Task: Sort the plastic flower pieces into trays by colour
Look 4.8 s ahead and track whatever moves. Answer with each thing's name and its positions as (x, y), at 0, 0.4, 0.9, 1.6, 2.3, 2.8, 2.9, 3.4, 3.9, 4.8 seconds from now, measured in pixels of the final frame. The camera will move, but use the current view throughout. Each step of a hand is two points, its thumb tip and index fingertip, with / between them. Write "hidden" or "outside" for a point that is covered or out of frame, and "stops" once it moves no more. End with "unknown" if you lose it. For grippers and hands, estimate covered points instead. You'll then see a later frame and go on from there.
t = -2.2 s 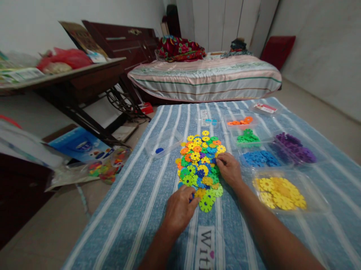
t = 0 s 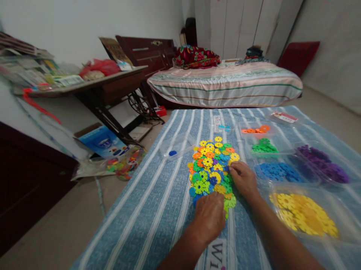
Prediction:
lime green flower piece: (226, 212) (223, 209) (221, 212) (183, 162) (181, 147) (185, 148) stops
left hand: (222, 211)/(223, 207) (223, 217)/(223, 206) (221, 220)/(221, 211) (188, 166)/(189, 166) (182, 148)/(182, 147) (182, 147)/(183, 147) (182, 147)/(183, 147) (190, 161)/(189, 165) (193, 189)/(193, 190) (195, 192)/(192, 194)

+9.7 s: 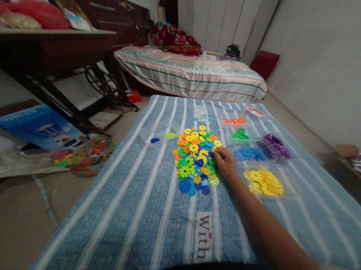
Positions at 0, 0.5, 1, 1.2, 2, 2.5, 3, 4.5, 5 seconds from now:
blue flower piece: (185, 185) (185, 185) (190, 181) (222, 157) hidden hidden hidden hidden hidden
lime green flower piece: (183, 173) (183, 173) (183, 173) (183, 173) (183, 173) (181, 174) (196, 167) (165, 133) hidden
lime green flower piece: hidden hidden hidden hidden hidden hidden (185, 163) (186, 165) (183, 145)
right hand: (216, 152)/(214, 154) (184, 195)/(183, 184) (190, 184)/(187, 185) (227, 157)/(224, 159) (177, 179)/(179, 171) (184, 177)/(182, 179) (196, 168)/(196, 170) (187, 170)/(188, 163) (184, 141)/(184, 143)

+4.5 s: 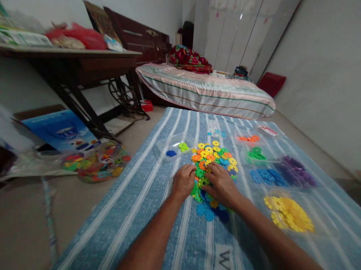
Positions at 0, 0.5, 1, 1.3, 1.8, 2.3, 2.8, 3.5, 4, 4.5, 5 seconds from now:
lime green flower piece: (202, 182) (201, 160) (183, 145) stops
green flower piece: hidden hidden hidden hidden (189, 187) (213, 176) (248, 160) hidden hidden hidden hidden
right hand: (204, 187)/(204, 179) (203, 156)/(203, 159) (183, 140)/(184, 142) (188, 144)/(187, 148) (186, 192)/(186, 179) (211, 180)/(209, 182) (245, 163)/(243, 164) (216, 198)/(213, 192) (220, 204)/(218, 197) (217, 196)/(213, 198) (218, 195)/(214, 195)

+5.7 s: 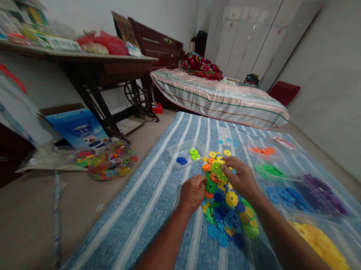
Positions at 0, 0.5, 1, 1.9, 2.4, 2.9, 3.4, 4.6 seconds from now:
lime green flower piece: (218, 170) (195, 152) (196, 149) stops
yellow flower piece: (231, 199) (231, 199) (231, 199) (238, 197) (305, 208) hidden hidden hidden
left hand: (202, 184)/(208, 184) (201, 185)/(209, 185) (202, 182)/(208, 182) (203, 179)/(207, 178) stops
right hand: (223, 165)/(221, 171) (200, 146)/(201, 147) (226, 163)/(224, 165) (241, 194)/(237, 191) (307, 208)/(305, 209) (236, 197)/(238, 190) (236, 201)/(238, 191) (234, 199)/(234, 197)

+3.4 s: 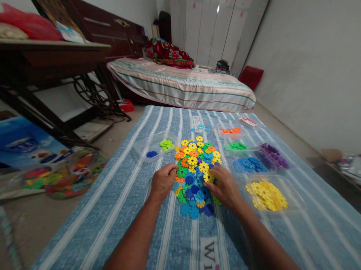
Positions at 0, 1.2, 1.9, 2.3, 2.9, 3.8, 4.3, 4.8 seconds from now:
yellow flower piece: hidden hidden (213, 190) (213, 190) (214, 188) (266, 186) hidden hidden
right hand: (205, 182)/(207, 173) (204, 181)/(205, 180) (235, 170)/(234, 168) (215, 194)/(212, 186) (216, 191)/(217, 194) (262, 176)/(263, 178) (207, 201)/(205, 194) (211, 191)/(206, 194)

